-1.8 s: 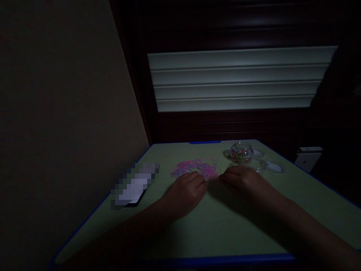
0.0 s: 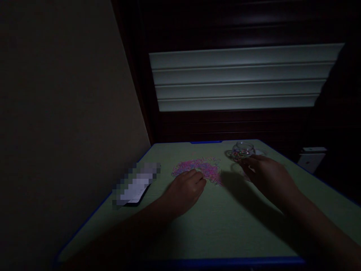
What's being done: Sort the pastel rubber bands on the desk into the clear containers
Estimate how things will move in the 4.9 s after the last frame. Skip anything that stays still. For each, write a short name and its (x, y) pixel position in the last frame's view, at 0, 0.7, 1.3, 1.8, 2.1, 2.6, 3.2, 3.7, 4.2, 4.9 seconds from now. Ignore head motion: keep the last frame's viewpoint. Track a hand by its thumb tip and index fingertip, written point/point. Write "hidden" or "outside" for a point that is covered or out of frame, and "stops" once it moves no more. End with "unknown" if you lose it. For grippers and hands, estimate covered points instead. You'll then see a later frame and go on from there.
pink rubber band: hidden hidden hidden hidden hidden (203, 178) (214, 180) (216, 181) (238, 162) (257, 160)
left hand: (203, 185)/(203, 187) (192, 181)/(195, 182) (189, 180)/(191, 182) (188, 182)/(192, 182) (189, 181)/(194, 180) (199, 181)/(202, 181) (207, 187)/(208, 189) (208, 189)/(210, 190) (204, 186)/(206, 187) (202, 184)/(204, 185)
right hand: (245, 165)/(242, 166) (237, 177)/(231, 178) (237, 177)/(233, 180) (237, 177)/(232, 180) (237, 177)/(233, 181) (230, 179)/(227, 182) (223, 185)/(220, 188) (226, 184)/(221, 187) (245, 165)/(239, 164) (263, 164)/(262, 169)

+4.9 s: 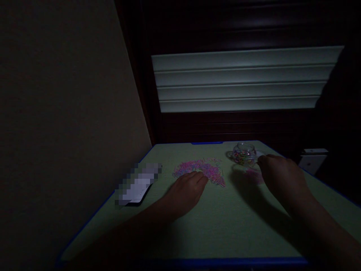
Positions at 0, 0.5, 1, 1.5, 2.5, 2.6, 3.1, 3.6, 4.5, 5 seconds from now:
pink rubber band: hidden hidden hidden hidden hidden hidden hidden (207, 179) (217, 181) (245, 158)
left hand: (202, 184)/(205, 186) (196, 179)/(198, 182) (193, 181)/(196, 184) (191, 184)/(197, 185) (191, 184)/(197, 186) (191, 185)/(197, 186) (192, 182)/(195, 186) (207, 185)/(207, 188) (211, 189)/(210, 192) (208, 188)/(208, 190)
right hand: (263, 165)/(263, 170) (249, 164)/(244, 164) (231, 183)/(228, 187) (233, 184)/(230, 188) (232, 183)/(229, 188) (231, 183)/(229, 188) (232, 184)/(229, 189) (227, 182)/(219, 178) (226, 187)/(223, 190) (250, 162)/(244, 159)

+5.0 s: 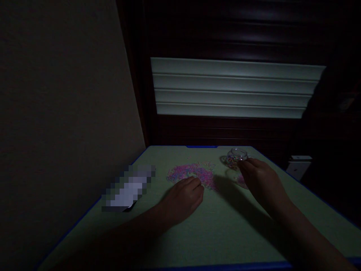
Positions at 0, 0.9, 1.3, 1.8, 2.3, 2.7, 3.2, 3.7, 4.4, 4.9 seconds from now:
left hand: (202, 193)/(201, 195) (197, 188)/(198, 191) (191, 180)/(192, 183) (193, 185)/(193, 188) (191, 183)/(191, 188) (188, 184)/(192, 186) (186, 183)/(192, 185) (192, 185)/(197, 186) (182, 182)/(187, 183) (197, 189)/(202, 187)
right hand: (242, 169)/(238, 165) (235, 173)/(229, 174) (227, 182)/(224, 187) (228, 182)/(227, 190) (226, 183)/(224, 188) (227, 183)/(225, 189) (226, 183)/(224, 189) (223, 184)/(223, 190) (222, 187)/(222, 192) (220, 186)/(217, 187)

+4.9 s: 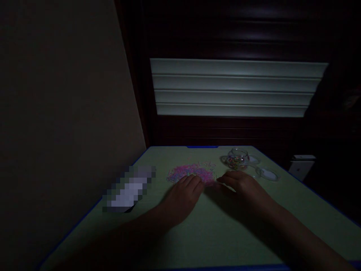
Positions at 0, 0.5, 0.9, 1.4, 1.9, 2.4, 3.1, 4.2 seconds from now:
pink rubber band: (205, 184) (211, 189) (213, 188) (249, 163) (251, 167) hidden hidden hidden
left hand: (197, 189)/(203, 188) (204, 195)/(205, 194) (204, 195)/(206, 194) (189, 184)/(194, 186) (184, 183)/(191, 183) (186, 185)/(190, 187) (189, 187)/(193, 188) (201, 192)/(204, 191)
right hand: (220, 186)/(218, 187) (219, 191)/(215, 192) (221, 190)/(217, 194) (255, 166)/(250, 167) (259, 170)/(254, 172) (236, 173)/(229, 173) (227, 183)/(223, 186) (220, 191)/(215, 192)

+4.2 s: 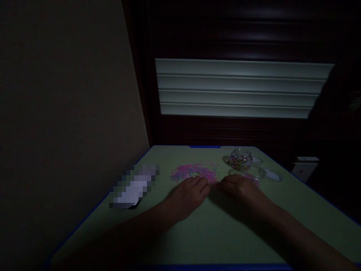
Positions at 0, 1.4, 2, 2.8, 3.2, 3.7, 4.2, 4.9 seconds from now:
pink rubber band: (214, 185) (253, 168) hidden hidden hidden hidden hidden hidden
left hand: (204, 191)/(207, 190) (199, 190)/(203, 192) (186, 178)/(190, 180) (191, 182)/(191, 184) (186, 181)/(190, 182) (184, 180)/(189, 180) (186, 179)/(188, 180) (186, 178)/(188, 181)
right hand: (223, 190)/(218, 191) (262, 172)/(257, 176) (231, 185)/(228, 189) (227, 188)/(228, 193) (228, 188)/(227, 193) (227, 189)/(229, 194) stops

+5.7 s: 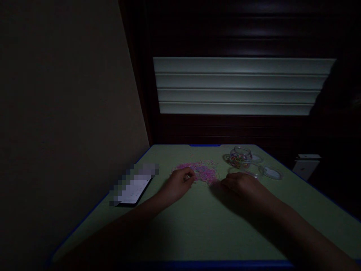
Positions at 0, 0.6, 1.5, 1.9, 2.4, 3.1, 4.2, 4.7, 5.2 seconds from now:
pink rubber band: (195, 177) (207, 182) (209, 186) (214, 180) (246, 160) (253, 165) hidden hidden hidden
left hand: (195, 177)/(195, 180) (204, 183)/(202, 186) (207, 191)/(207, 191) (207, 191)/(206, 191) (207, 190)/(205, 193) (205, 189)/(204, 193) (204, 188)/(206, 191) (206, 192)/(206, 193) (201, 189)/(205, 190)
right hand: (225, 188)/(227, 194) (219, 187)/(214, 185) (216, 188)/(211, 187) (218, 186)/(213, 186) (250, 162)/(250, 165) (261, 168)/(257, 171) (234, 174)/(230, 176) (232, 175)/(229, 177) (231, 177)/(227, 181)

